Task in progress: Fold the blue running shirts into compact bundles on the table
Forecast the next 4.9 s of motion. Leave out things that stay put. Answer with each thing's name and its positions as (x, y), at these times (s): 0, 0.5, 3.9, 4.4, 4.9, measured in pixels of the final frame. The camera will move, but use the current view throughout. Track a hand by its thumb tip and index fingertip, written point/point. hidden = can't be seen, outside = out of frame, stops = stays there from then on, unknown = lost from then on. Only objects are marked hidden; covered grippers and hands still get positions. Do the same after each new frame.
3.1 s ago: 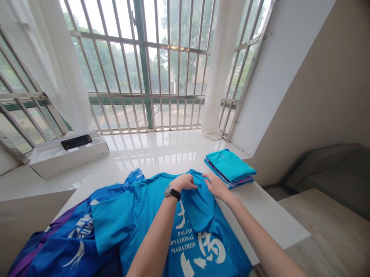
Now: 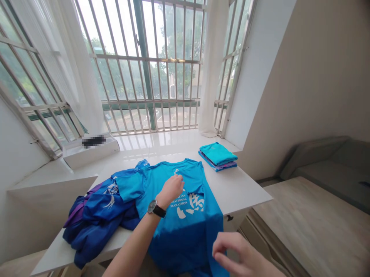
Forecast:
turquoise Dalian marathon T-shirt: (180, 209) (181, 203) (187, 195) (187, 197) (183, 196)
left hand: (183, 182)/(183, 182) (178, 170)/(172, 165) (195, 176)/(199, 172) (193, 165)/(194, 167) (199, 175)/(204, 174)

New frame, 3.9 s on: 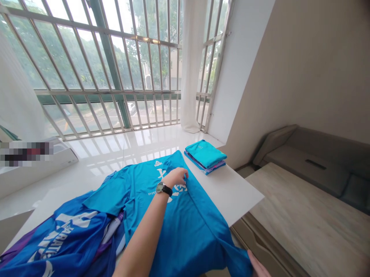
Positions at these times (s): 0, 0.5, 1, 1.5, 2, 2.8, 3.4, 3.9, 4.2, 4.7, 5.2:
turquoise Dalian marathon T-shirt: (176, 212) (177, 215) (172, 215) (170, 213) (169, 213) (172, 215) (174, 214) (176, 217) (180, 218) (174, 204) (173, 198)
left hand: (184, 185)/(188, 179) (180, 172)/(182, 173) (188, 184)/(194, 182) (191, 191)/(196, 187) (195, 197)/(200, 197) (193, 196)/(198, 196) (178, 171)/(173, 164) (179, 172)/(169, 162) (181, 178)/(168, 164) (175, 169)/(170, 166) (175, 166)/(171, 166)

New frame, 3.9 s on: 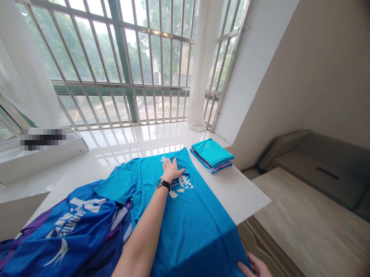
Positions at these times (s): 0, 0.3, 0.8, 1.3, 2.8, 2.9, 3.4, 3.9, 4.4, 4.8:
turquoise Dalian marathon T-shirt: (180, 212) (184, 213) (179, 199) (177, 193) (177, 195) (177, 195) (177, 195) (177, 195) (175, 199) (172, 201)
left hand: (184, 169)/(175, 158) (187, 174)/(174, 159) (181, 166)/(176, 162) (181, 163)/(177, 162) (173, 160)/(175, 157) (172, 160)/(175, 158) (173, 161)/(173, 161) (185, 179)/(184, 165) (125, 175)/(120, 169) (110, 184)/(105, 184)

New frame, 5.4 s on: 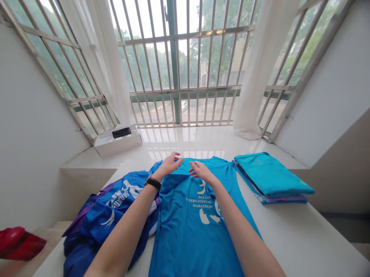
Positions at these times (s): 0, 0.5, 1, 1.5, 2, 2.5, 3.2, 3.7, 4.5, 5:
turquoise Dalian marathon T-shirt: (203, 215) (204, 215) (200, 213) (201, 215) (202, 215) (204, 212) (205, 208) stops
left hand: (181, 160)/(180, 157) (171, 184)/(172, 174) (177, 181)/(180, 176) (180, 194)/(185, 179) (170, 193)/(183, 183) (169, 167)/(175, 164) (170, 167)/(170, 166) (172, 158)/(172, 158) (173, 161)/(173, 161) (185, 168)/(185, 166)
right hand: (190, 163)/(189, 167) (189, 171)/(188, 170) (182, 170)/(182, 171) (186, 169)/(185, 168) (190, 173)/(187, 166) (185, 179)/(182, 176) (182, 196)/(178, 189) (185, 189)/(180, 188) (183, 194)/(178, 190) (196, 168)/(194, 169)

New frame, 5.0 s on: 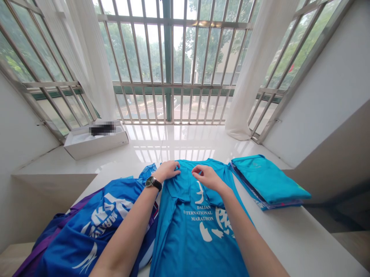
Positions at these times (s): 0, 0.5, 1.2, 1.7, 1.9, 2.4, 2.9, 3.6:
turquoise Dalian marathon T-shirt: (202, 218) (202, 219) (203, 218) (202, 218) (203, 219) (202, 221) (206, 233) (207, 236)
left hand: (180, 172)/(180, 170) (186, 166)/(185, 166) (173, 164)/(171, 167) (171, 162)/(171, 163) (168, 160)/(169, 161) (175, 165)/(175, 160) (168, 265)/(167, 239) outside/(160, 260)
right hand: (194, 174)/(191, 175) (185, 175)/(188, 172) (191, 174)/(194, 178) (190, 176)/(191, 178) (188, 176)/(189, 179) (188, 176)/(189, 178) (169, 199)/(171, 194) (160, 205)/(166, 205)

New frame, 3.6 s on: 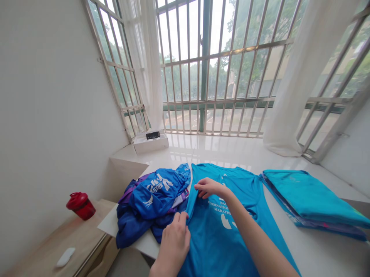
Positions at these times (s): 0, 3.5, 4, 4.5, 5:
right hand: (192, 187)/(195, 191) (198, 186)/(195, 184) (200, 190)/(200, 187) (209, 175)/(208, 174) (208, 178)/(210, 176)

